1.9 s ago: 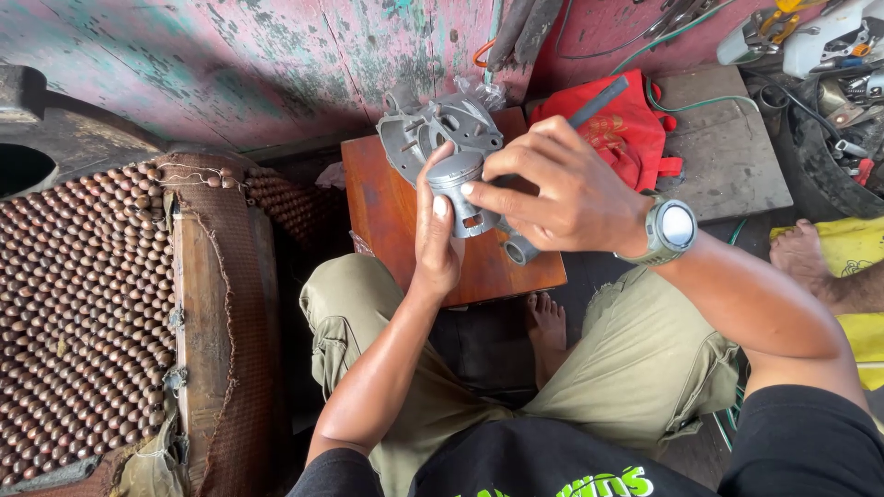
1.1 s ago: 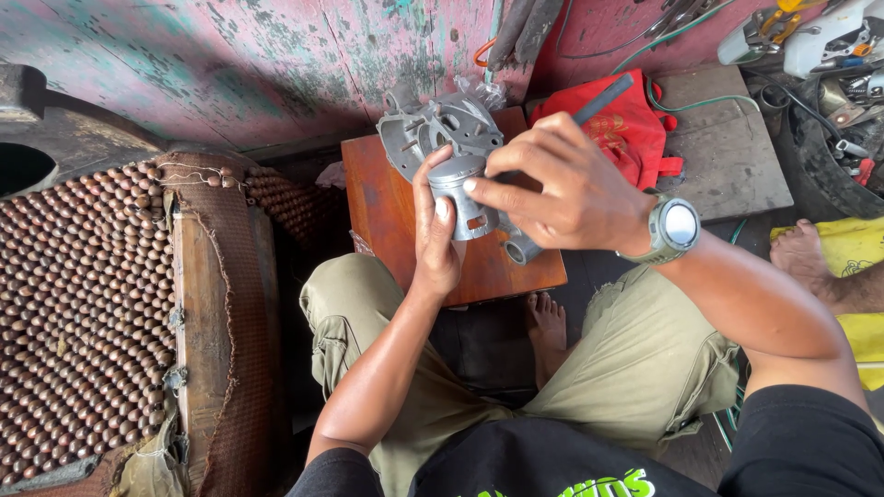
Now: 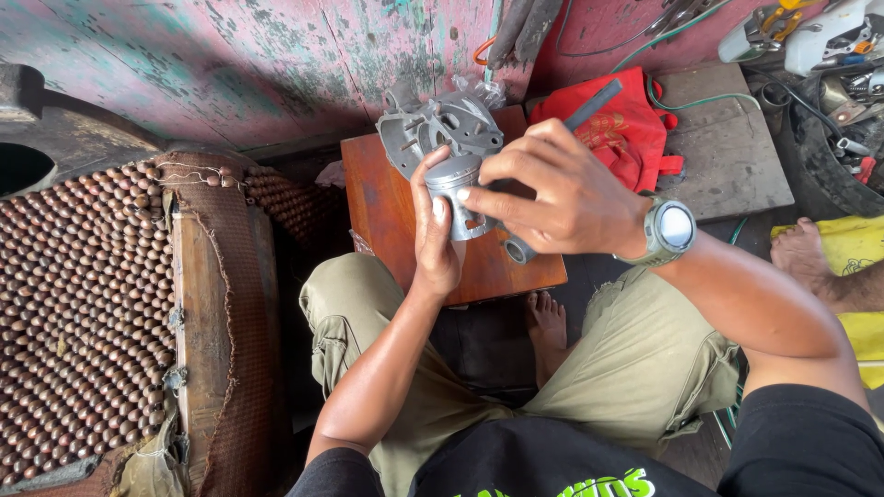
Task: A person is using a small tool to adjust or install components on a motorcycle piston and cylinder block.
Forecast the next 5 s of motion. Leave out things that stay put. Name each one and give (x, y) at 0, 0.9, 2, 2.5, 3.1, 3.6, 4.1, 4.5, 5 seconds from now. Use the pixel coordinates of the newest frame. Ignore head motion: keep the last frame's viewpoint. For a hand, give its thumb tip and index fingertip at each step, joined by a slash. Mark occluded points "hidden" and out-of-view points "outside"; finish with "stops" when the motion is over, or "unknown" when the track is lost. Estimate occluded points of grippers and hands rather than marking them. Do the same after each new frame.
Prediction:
flat gray metal file: (583, 113) (581, 115) (592, 106) (589, 110) (589, 109) (595, 103) stops
right hand: (492, 192)/(460, 200) (490, 195)/(460, 202) (498, 182)/(470, 185) (490, 192)/(461, 196) (486, 191)/(458, 194) (498, 179)/(470, 182) stops

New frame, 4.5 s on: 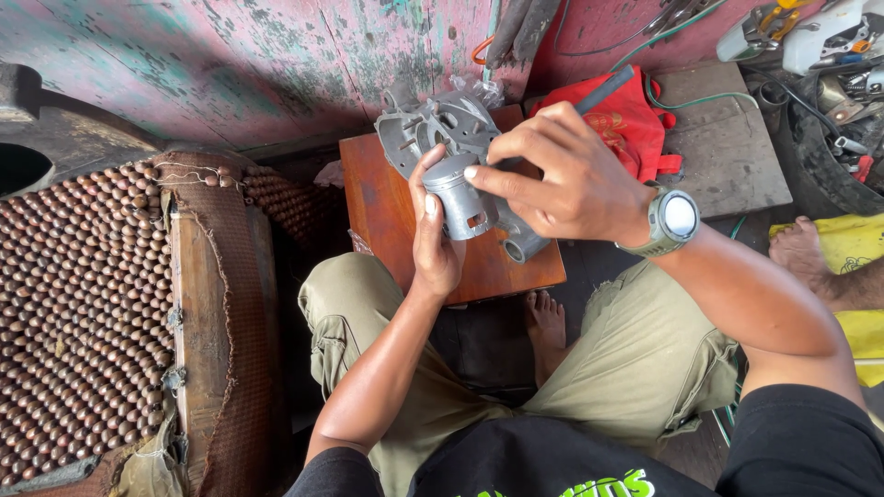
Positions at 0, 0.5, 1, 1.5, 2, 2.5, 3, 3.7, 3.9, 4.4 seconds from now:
silver metal piston: (459, 196) (461, 196) (459, 195) (459, 194) (460, 194) (458, 193) (456, 193) (461, 196) (462, 196) (489, 207)
flat gray metal file: (594, 99) (592, 100) (587, 105) (586, 108) (586, 107) (581, 110) (578, 112) (588, 102) (581, 114) (639, 120)
left hand: (425, 201)/(433, 148) (426, 199)/(432, 149) (426, 201)/(433, 150) (425, 200)/(433, 149) (424, 199)/(432, 148) (425, 200)/(431, 151) (423, 199)/(432, 147) (423, 197)/(437, 146) (430, 203)/(444, 157) (461, 214)/(476, 163)
right hand: (500, 174)/(468, 176) (501, 174)/(469, 177) (494, 181)/(463, 187) (491, 187)/(460, 190) (492, 185)/(462, 190) (489, 189)/(460, 198) (488, 190)/(456, 199) (499, 176)/(468, 180) (495, 191)/(461, 199) (539, 189)/(508, 192)

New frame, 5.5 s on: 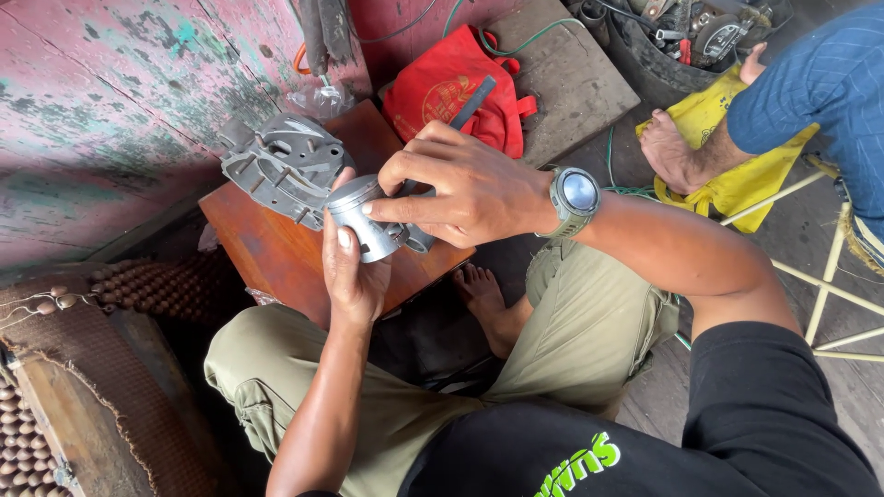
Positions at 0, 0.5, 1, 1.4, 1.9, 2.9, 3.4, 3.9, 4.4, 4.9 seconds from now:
silver metal piston: (365, 220) (353, 218) (342, 215) (343, 215) (337, 220) (350, 219) (341, 222) stops
flat gray metal file: (466, 112) (438, 104) (405, 111) (403, 118) (403, 119) (408, 107) (406, 104) (408, 94) (410, 90) (405, 112)
left hand: (340, 234)/(341, 174) (326, 234)/(329, 173) (310, 228)/(316, 168) (308, 221)/(315, 165) (302, 230)/(313, 166) (316, 228)/(320, 172) (317, 228)/(326, 174) (315, 230)/(318, 174) (309, 233)/(315, 173) (310, 238)/(316, 177)
right hand: (400, 205)/(373, 214) (380, 192)/(347, 204) (355, 202)/(325, 207) (356, 205)/(321, 215) (358, 203)/(340, 205) (362, 198)/(340, 216) (362, 197)/(336, 210) (362, 187)/(339, 199) (373, 171)/(342, 188) (369, 202)/(329, 194)

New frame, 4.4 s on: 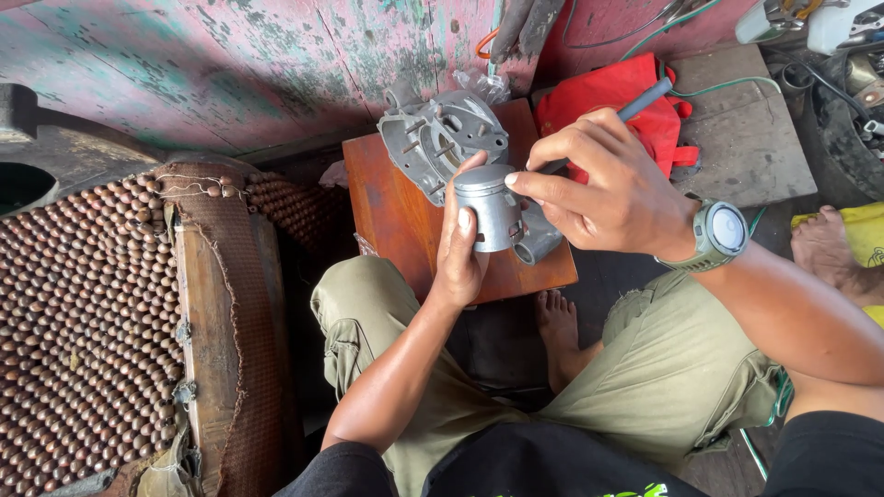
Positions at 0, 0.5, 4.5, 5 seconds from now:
silver metal piston: (489, 208) (492, 211) (510, 202) (508, 201)
flat gray metal file: (631, 109) (616, 129) (538, 168) (537, 167)
right hand: (551, 173)/(518, 180) (534, 202)/(506, 181) (507, 204)/(479, 166) (506, 203)/(481, 163)

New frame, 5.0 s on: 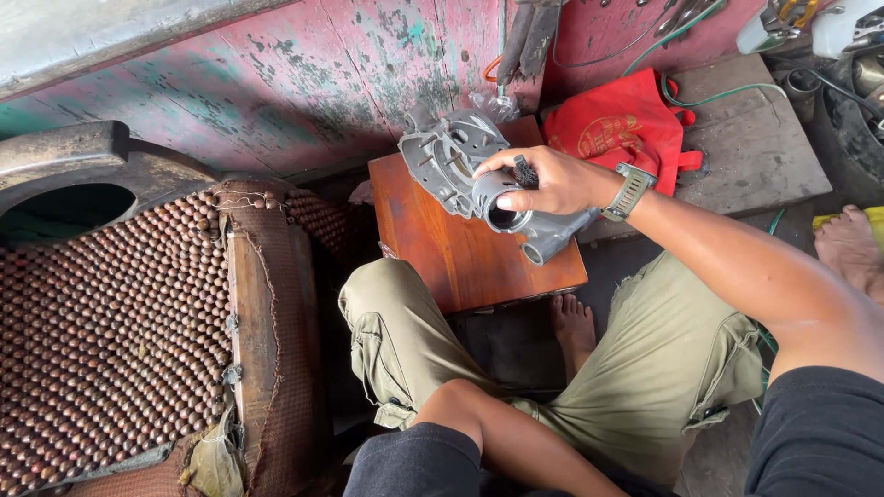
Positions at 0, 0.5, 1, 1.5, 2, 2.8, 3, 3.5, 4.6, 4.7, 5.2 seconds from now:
silver metal piston: (500, 202) (494, 200) (523, 143) (502, 171) (492, 172) (481, 168) (477, 169) (473, 174) (464, 177) stops
flat gray metal file: (524, 171) (519, 175) (563, 129) (533, 168) (524, 139) (577, 108) (577, 115) (580, 111) (574, 118) (578, 113) (576, 122)
right hand: (497, 202)/(477, 171) (495, 204)/(475, 168) (517, 151)/(513, 92) (491, 195)/(487, 129) (525, 146)/(509, 114) (513, 153)/(511, 136) (505, 173)/(503, 154) (503, 177)/(504, 161) (503, 182)/(497, 175) (506, 173)/(500, 166) (503, 178)/(495, 172)

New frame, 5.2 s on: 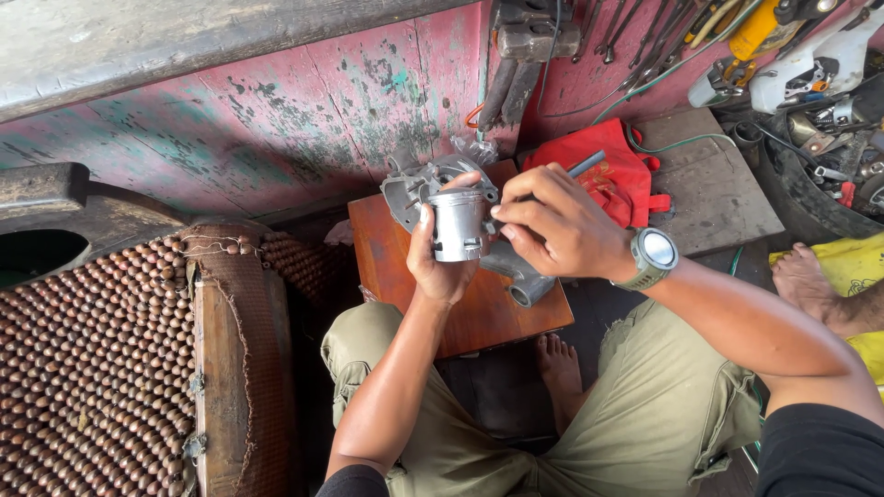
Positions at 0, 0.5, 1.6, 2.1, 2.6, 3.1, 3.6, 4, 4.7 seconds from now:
flat gray metal file: (576, 171) (570, 178) (574, 179) (582, 160) (580, 150) (586, 147) (581, 155) stops
left hand: (422, 210)/(472, 168) (421, 209)/(470, 168) (423, 229)/(461, 161) (442, 226)/(461, 161) (440, 220)/(452, 152) (440, 227)/(464, 159) (438, 225)/(470, 166) (437, 224)/(471, 172) (430, 222)/(468, 164)
right hand: (505, 225)/(496, 219) (500, 238)/(489, 237) (504, 230)/(492, 235) (513, 213)/(501, 217) (514, 205)/(499, 210) (517, 200)/(499, 200) (512, 212)/(495, 215) stops

